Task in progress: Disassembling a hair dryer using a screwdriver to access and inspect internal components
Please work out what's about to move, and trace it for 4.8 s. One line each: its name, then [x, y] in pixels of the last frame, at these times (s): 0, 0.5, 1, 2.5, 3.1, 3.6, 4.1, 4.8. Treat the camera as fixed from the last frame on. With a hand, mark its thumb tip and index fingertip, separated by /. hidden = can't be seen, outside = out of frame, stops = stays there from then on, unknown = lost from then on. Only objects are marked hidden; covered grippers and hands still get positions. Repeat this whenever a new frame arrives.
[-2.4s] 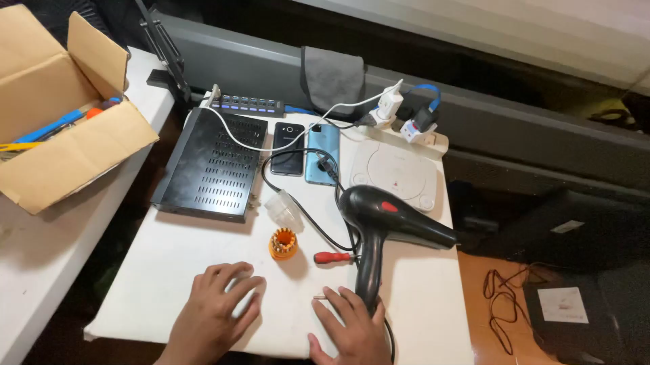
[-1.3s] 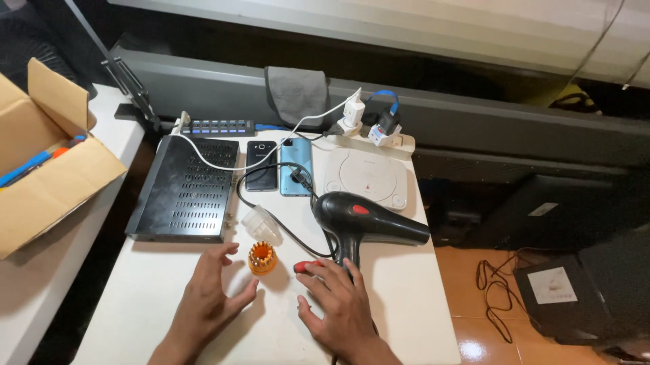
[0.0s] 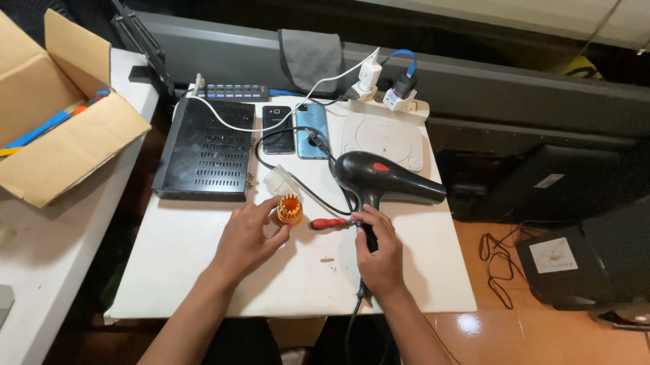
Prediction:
black hair dryer: [374, 184] [374, 184] [376, 176] [416, 169] [425, 157] [417, 156] [415, 162] [409, 162]
red-handled screwdriver: [331, 223] [331, 223] [338, 220] [349, 223] [330, 217] [332, 219] [337, 225] [355, 239]
left hand: [290, 225]/[284, 200] [301, 234]/[309, 226] [331, 228]/[328, 227] [336, 232]/[346, 220] [328, 222]/[335, 215] [327, 216]/[326, 226] [337, 231]/[341, 226] [355, 253]/[357, 242]
right hand: [361, 228]/[353, 216] [390, 219]/[387, 209] [363, 217]/[383, 197] [371, 217]/[375, 197] [369, 217]/[386, 191] [365, 219]/[379, 191] [383, 211]/[373, 212] [392, 209]/[374, 200]

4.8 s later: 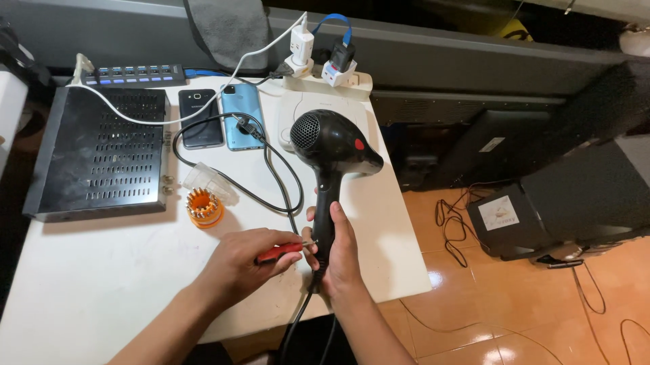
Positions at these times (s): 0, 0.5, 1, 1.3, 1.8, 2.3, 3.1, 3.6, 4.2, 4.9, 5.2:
red-handled screwdriver: [285, 249] [285, 251] [282, 248] [302, 248] [296, 242] [307, 238] hidden hidden [303, 232] [300, 234] [295, 235]
left hand: [298, 257]/[298, 244] [299, 258]/[302, 244] [296, 256]/[297, 241] [302, 254]/[306, 249] [305, 247]/[291, 239] [310, 246]/[294, 243] [282, 241]/[297, 233] [288, 243]/[288, 240] [307, 242]/[294, 239] [299, 239]/[287, 239] [289, 241]/[286, 231]
right hand: [334, 202]/[315, 192] [327, 206]/[314, 192] [320, 212]/[313, 194] [319, 210]/[315, 196] [320, 200]/[313, 208] [319, 206]/[313, 213] [316, 201]/[309, 208] stops

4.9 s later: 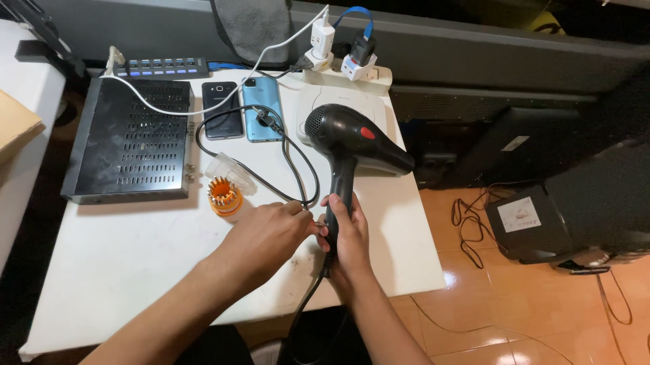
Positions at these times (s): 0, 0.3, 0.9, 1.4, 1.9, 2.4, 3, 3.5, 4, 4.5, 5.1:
red-handled screwdriver: [316, 224] [311, 225] [308, 225] [309, 224] [320, 224] [321, 223] [308, 225] [314, 222] [312, 221] [302, 222] [313, 223]
left hand: [315, 229]/[303, 228] [304, 231]/[302, 221] [312, 233]/[309, 220] [313, 239]/[309, 220] [317, 224]/[298, 229] [318, 220]/[300, 222] [316, 227]/[308, 218] [317, 216]/[295, 225] [309, 215]/[290, 226] [316, 229]/[314, 223] [322, 229]/[312, 225]

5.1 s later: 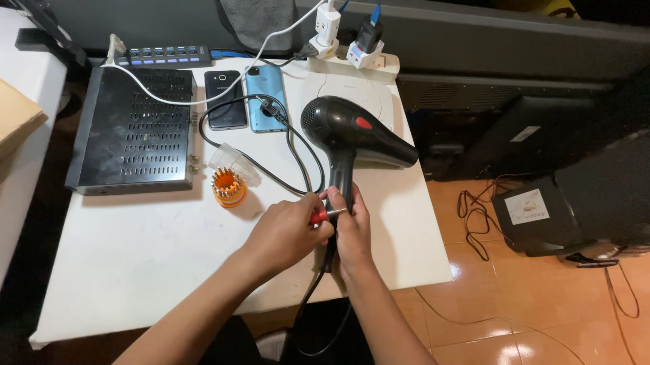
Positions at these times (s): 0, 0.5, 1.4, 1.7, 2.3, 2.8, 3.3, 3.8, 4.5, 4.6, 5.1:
red-handled screwdriver: [319, 216] [314, 215] [281, 212] [310, 178] [311, 179] [313, 178] [308, 178] stops
left hand: [328, 222]/[318, 218] [321, 222]/[313, 218] [286, 222]/[285, 195] [313, 185]/[322, 167] [315, 185]/[318, 175] [311, 184]/[316, 175] [306, 176]/[312, 174] [313, 190]/[313, 169] [310, 183]/[307, 173] [314, 182]/[307, 174] [310, 188]/[305, 177]
right hand: [330, 190]/[329, 186] [329, 190]/[329, 188] [335, 191]/[334, 188] [337, 194]/[340, 190] [336, 196]/[340, 189] [336, 197]/[339, 190] [329, 202]/[346, 178] stops

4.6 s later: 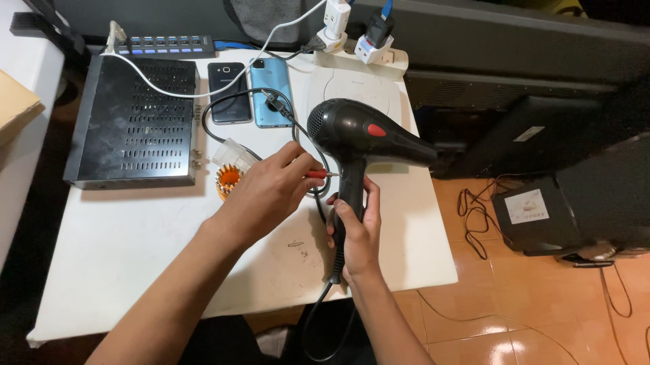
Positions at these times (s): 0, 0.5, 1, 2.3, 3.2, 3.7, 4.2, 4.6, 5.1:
red-handled screwdriver: [315, 174] [314, 179] [315, 177] [312, 178] [312, 174] [310, 174] [306, 178] [303, 180] [305, 174]

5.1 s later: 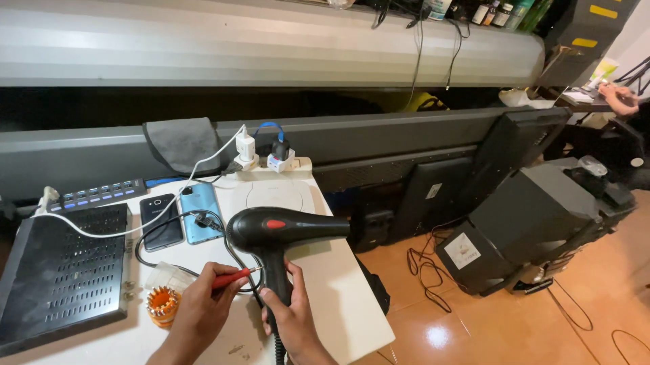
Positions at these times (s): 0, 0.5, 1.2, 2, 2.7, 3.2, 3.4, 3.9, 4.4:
red-handled screwdriver: [232, 278] [239, 278] [235, 284] [235, 282] [234, 284] [240, 280] [242, 281] [252, 274] [239, 281]
left hand: [243, 282]/[235, 277] [250, 285]/[240, 276] [255, 291]/[239, 281] [245, 285]/[236, 283] [244, 283]/[241, 276] [251, 285]/[244, 274] [253, 286]/[246, 274] [251, 285]/[251, 278] [254, 289]/[246, 277]

